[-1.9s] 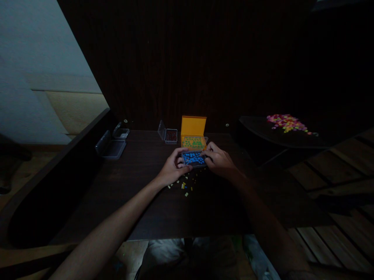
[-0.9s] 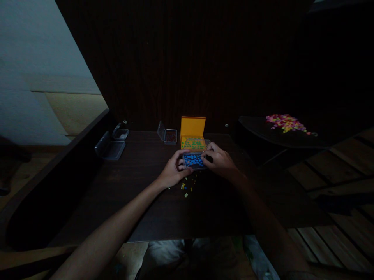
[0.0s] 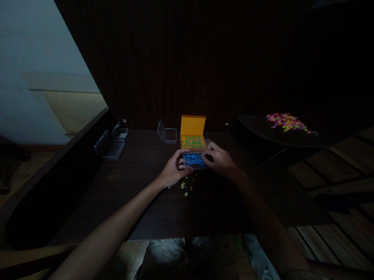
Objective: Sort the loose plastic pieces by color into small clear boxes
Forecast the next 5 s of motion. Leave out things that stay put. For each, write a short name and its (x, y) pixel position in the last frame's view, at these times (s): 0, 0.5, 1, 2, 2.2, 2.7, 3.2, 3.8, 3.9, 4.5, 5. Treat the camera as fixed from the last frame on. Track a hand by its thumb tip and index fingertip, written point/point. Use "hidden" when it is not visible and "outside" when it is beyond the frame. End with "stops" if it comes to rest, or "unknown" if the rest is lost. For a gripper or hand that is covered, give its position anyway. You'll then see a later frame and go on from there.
clear box of blue pieces: (195, 159) (195, 160) (195, 160) (195, 160) (194, 160) (187, 154) (183, 151) (185, 153) (186, 153) (191, 158) (195, 162)
small blue plastic piece: (185, 187) (185, 187) (185, 187) (185, 187) (185, 187) (185, 187) (185, 187) (186, 186) (186, 186) (197, 163) hidden
left hand: (194, 171)/(190, 153) (194, 170)/(189, 152) (194, 170)/(190, 153) (194, 170)/(189, 153) (194, 170)/(189, 152) (186, 162)/(180, 146) (182, 159)/(176, 143) (184, 160)/(178, 145) (184, 161)/(179, 145) (192, 168)/(187, 151) (195, 173)/(191, 154)
right hand: (204, 158)/(203, 158) (205, 158)/(203, 158) (204, 158)/(203, 159) (204, 159)/(203, 160) (204, 158)/(203, 159) (205, 158)/(204, 160) (188, 185)/(188, 185) (188, 188)/(186, 189) (188, 188)/(187, 189) (198, 164)/(197, 166) (199, 167)/(196, 169)

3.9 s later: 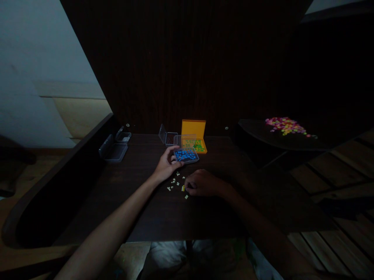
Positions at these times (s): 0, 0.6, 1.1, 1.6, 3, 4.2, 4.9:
clear box of blue pieces: (186, 156) (192, 161) (195, 165) (195, 165) (187, 152) (141, 149) (149, 145)
small blue plastic piece: (186, 189) (197, 166) hidden hidden hidden hidden hidden
left hand: (185, 164)/(179, 149) (192, 171)/(187, 154) (195, 176)/(192, 157) (195, 175)/(191, 158) (184, 161)/(178, 147) (145, 151)/(135, 148) (152, 147)/(135, 139)
right hand: (189, 191)/(187, 192) (198, 167)/(198, 169) (200, 170)/(197, 172) (201, 170)/(196, 170) (204, 161)/(199, 161) stops

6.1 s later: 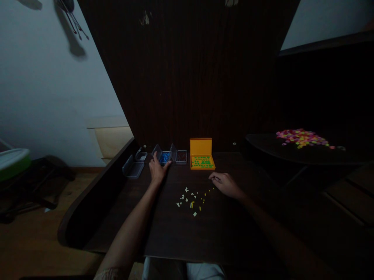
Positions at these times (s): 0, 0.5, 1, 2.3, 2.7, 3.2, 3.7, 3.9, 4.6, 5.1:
clear hinged plastic box: (134, 170) (134, 170) (133, 169) (188, 166) (192, 171) (195, 174) (194, 176) (194, 176) (194, 176) (186, 169)
left hand: (170, 161)/(156, 152) (171, 161)/(157, 151) (153, 172)/(147, 165) (182, 179)/(185, 177) (183, 182)/(189, 180) (184, 184)/(190, 181) (188, 183)/(185, 169) (189, 185)/(186, 167) (189, 183)/(185, 166) (185, 176)/(177, 160)
right hand: (214, 180)/(209, 181) (214, 180)/(210, 181) (214, 181)/(210, 181) (208, 176)/(205, 175) (205, 176)/(202, 182) (206, 178)/(209, 186) (206, 180)/(208, 189) (205, 180)/(207, 189) (206, 179)/(208, 190) (200, 196)/(198, 196)

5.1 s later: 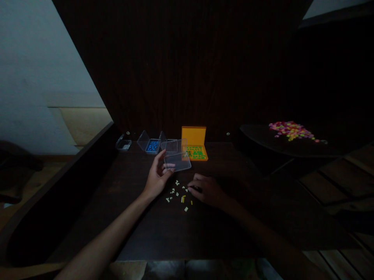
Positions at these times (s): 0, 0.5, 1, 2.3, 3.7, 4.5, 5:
clear hinged plastic box: (178, 163) (179, 163) (179, 164) (192, 176) (181, 167) (183, 170) (185, 171)
small pale yellow plastic piece: (188, 187) (189, 187) (189, 184) (196, 171) (184, 164) (186, 167) (188, 168)
small pale yellow plastic piece: (186, 191) (186, 191) (186, 191) hidden (187, 190) (192, 165) (191, 167)
left hand: (175, 169)/(166, 151) (176, 170)/(167, 152) (176, 170)/(168, 153) (189, 185)/(185, 164) (177, 172)/(170, 156) (181, 174)/(174, 158) (182, 176)/(175, 159)
right hand: (190, 189)/(189, 189) (191, 186)/(190, 187) (192, 184)/(191, 187) (198, 173)/(195, 175) (188, 192)/(188, 191) (195, 166)/(196, 167) (192, 168)/(193, 169)

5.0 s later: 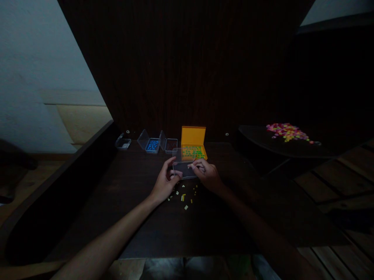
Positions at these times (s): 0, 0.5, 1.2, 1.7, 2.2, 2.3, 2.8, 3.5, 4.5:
clear hinged plastic box: (185, 170) (185, 170) (186, 171) (186, 171) (180, 166) (177, 164) (175, 162) (176, 163) (177, 164)
small pale yellow plastic piece: (188, 167) (189, 168) (189, 169) (189, 169) (182, 162) (180, 161) (177, 159) (179, 161) (180, 162)
small pale yellow plastic piece: (191, 166) (189, 166) (191, 170) (191, 172) (184, 165) (181, 163) (179, 161) (181, 162) (182, 164)
left hand: (182, 175)/(175, 158) (183, 175)/(176, 159) (183, 176)/(177, 160) (183, 177)/(177, 160) (177, 170)/(170, 155) (174, 168)/(168, 153) (172, 167)/(165, 152) (173, 167)/(167, 153) (175, 168)/(169, 155)
right hand: (192, 167)/(193, 168) (192, 167)/(192, 168) (192, 170)/(192, 171) (192, 172)/(192, 172) (195, 169)/(193, 170) (190, 175)/(188, 176) (180, 185)/(176, 179) (182, 186)/(180, 184) (184, 186)/(184, 185)

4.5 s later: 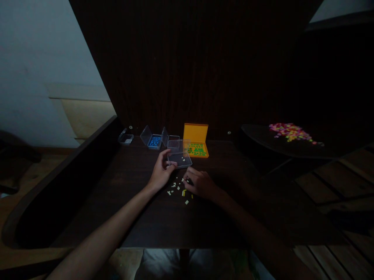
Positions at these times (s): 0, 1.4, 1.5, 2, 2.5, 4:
clear hinged plastic box: (179, 160) (179, 160) (179, 160) (179, 160) (179, 160) (191, 171)
small pale yellow plastic piece: (183, 180) (185, 179) (185, 179) (184, 179) (188, 180) (189, 172)
left hand: (177, 164)/(171, 151) (176, 164)/(170, 150) (176, 164)/(170, 150) (176, 164)/(170, 150) (176, 164)/(170, 150) (194, 179)/(188, 162)
right hand: (185, 182)/(185, 181) (184, 180)/(183, 180) (184, 180)/(183, 180) (185, 182)/(183, 178) (186, 180)/(185, 180) (191, 174)/(188, 172)

